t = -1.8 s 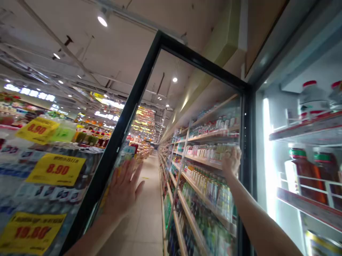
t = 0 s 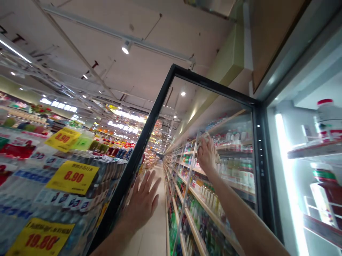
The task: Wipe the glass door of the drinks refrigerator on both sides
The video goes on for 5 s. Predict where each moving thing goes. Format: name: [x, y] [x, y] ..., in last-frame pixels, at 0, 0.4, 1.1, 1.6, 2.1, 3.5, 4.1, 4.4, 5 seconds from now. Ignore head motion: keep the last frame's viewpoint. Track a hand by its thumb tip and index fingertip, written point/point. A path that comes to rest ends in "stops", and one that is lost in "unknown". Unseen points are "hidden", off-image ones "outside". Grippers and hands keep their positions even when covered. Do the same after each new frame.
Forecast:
small white cleaning cloth: [206, 142] [228, 154] [233, 170] [236, 174] [218, 172] [197, 181] [209, 181] [233, 190] [195, 194]
left hand: [157, 190]/[161, 175] [162, 174]/[163, 159] [162, 173]/[163, 159] [163, 174]/[163, 160] [162, 174]/[162, 160] [161, 174]/[163, 159] [160, 175]/[163, 160] [161, 183]/[163, 167] [161, 185]/[162, 169]
right hand: [197, 147]/[196, 137] [217, 157]/[218, 147] [222, 174]/[223, 164] [226, 175]/[230, 166] [211, 178]/[212, 167] [201, 186]/[206, 172] [207, 189]/[209, 176] [222, 195]/[227, 183] [199, 208]/[198, 192]

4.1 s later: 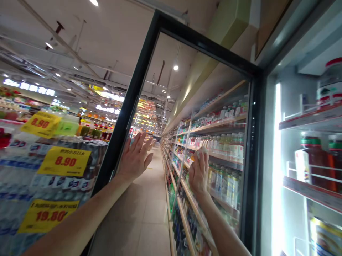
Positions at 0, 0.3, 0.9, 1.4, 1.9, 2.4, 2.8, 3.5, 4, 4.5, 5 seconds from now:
small white cleaning cloth: [201, 156] [225, 162] [188, 168] [203, 165] [235, 166] [232, 162] [244, 155] [208, 146] [219, 144] [187, 147] [162, 143]
left hand: [151, 153]/[153, 138] [152, 161]/[153, 145] [153, 163]/[152, 147] [153, 163]/[152, 148] [153, 163]/[152, 148] [153, 163]/[152, 148] [152, 163]/[153, 147] [152, 163]/[153, 147] [152, 163]/[153, 148] [188, 164]/[188, 148] [165, 157]/[169, 145]
right hand: [200, 164]/[202, 151] [214, 168]/[219, 157] [191, 180]/[190, 167] [197, 176]/[196, 164] [224, 170]/[227, 160] [220, 167]/[221, 157] [231, 157]/[232, 148] [204, 154]/[202, 144] [205, 153]/[206, 143] [192, 163]/[195, 147] [199, 162]/[203, 149]

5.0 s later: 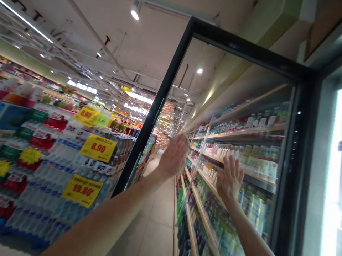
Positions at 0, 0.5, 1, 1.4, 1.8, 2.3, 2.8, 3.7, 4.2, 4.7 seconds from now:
small white cleaning cloth: [183, 143] [190, 150] [197, 145] [207, 147] [210, 152] [188, 127] [203, 157] [206, 151] [195, 159] [184, 173]
left hand: [184, 157]/[190, 147] [185, 158]/[191, 147] [192, 152]/[200, 143] [202, 155]/[210, 149] [203, 155]/[212, 148] [193, 145]/[198, 135] [194, 163]/[204, 155] [203, 168]/[211, 157] [191, 174]/[202, 165] [178, 175]/[187, 166]
right hand: [220, 169]/[225, 157] [219, 169]/[224, 157] [220, 169]/[223, 157] [220, 170]/[223, 158] [221, 170]/[225, 158] [222, 170]/[225, 158] [221, 170]/[225, 158] [226, 174]/[232, 160] stops

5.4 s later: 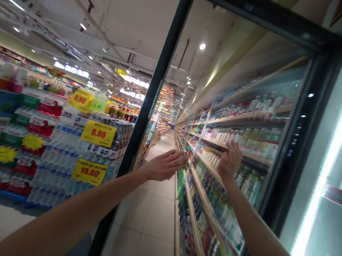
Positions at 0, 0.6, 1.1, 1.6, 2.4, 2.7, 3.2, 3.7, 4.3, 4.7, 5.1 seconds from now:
small white cleaning cloth: [183, 159] [181, 145] [194, 164] [193, 150] [172, 130] [174, 134] [179, 105] [195, 109] [211, 129] [209, 133] [204, 127]
left hand: [174, 163]/[185, 154] [180, 166]/[188, 154] [187, 169]/[199, 160] [186, 165]/[197, 156] [172, 151]/[178, 138] [174, 148]/[181, 135] [184, 124]/[185, 110] [198, 128]/[202, 113] [207, 138]/[217, 128] [204, 144]/[214, 135] [200, 134]/[209, 125]

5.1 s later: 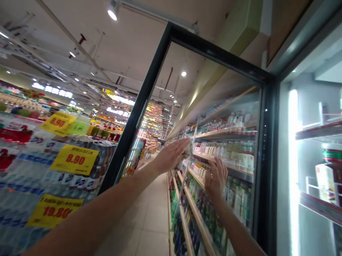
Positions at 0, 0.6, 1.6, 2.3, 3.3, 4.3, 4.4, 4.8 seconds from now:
small white cleaning cloth: [187, 148] [186, 140] [243, 161] [210, 166] [248, 205] [191, 195] [217, 193] [198, 184]
left hand: [184, 155]/[191, 146] [169, 147]/[172, 131] [173, 160]/[173, 142] [173, 160]/[173, 143] [173, 180]/[175, 162] stops
right hand: [207, 170]/[207, 160] [190, 137]/[191, 126] [232, 162]/[236, 153] [202, 174]/[204, 163] [235, 201]/[240, 190] [188, 204]/[186, 193] [209, 201]/[210, 190] [192, 196]/[192, 184]

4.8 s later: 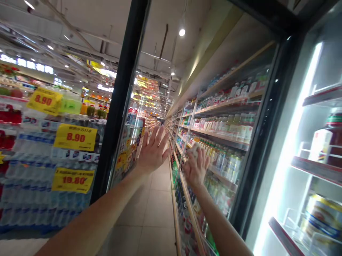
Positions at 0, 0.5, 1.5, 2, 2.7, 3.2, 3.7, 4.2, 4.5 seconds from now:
small white cleaning cloth: [195, 153] [208, 155] [239, 184] [190, 173] [236, 168] [230, 157] [226, 153] [214, 151] [217, 146]
left hand: [169, 148]/[170, 133] [169, 149]/[169, 134] [169, 172]/[173, 159] [169, 173]/[172, 160] stops
right hand: [189, 163]/[189, 153] [197, 164]/[199, 154] [228, 183]/[234, 175] [187, 179]/[185, 170] [227, 165]/[232, 156] [221, 161]/[223, 152] [218, 158]/[220, 148] [209, 160]/[212, 148] [209, 153]/[214, 142]

